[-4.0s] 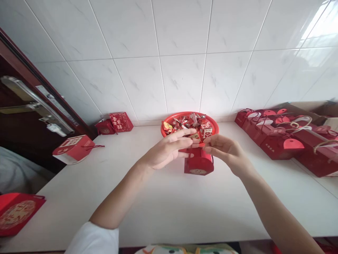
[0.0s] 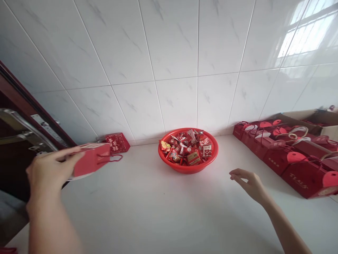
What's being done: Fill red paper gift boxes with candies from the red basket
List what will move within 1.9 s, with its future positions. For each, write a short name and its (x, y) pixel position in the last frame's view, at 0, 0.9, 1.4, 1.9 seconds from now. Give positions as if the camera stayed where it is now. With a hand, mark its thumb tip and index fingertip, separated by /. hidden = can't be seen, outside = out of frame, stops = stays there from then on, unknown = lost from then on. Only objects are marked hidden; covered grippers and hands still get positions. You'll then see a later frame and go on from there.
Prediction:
red paper gift box with white interior: hidden (197, 205) (191, 203) (189, 199)
right hand: (230, 174)/(230, 177) (203, 203)/(198, 184) (196, 189)/(192, 197) (205, 203)/(198, 177)

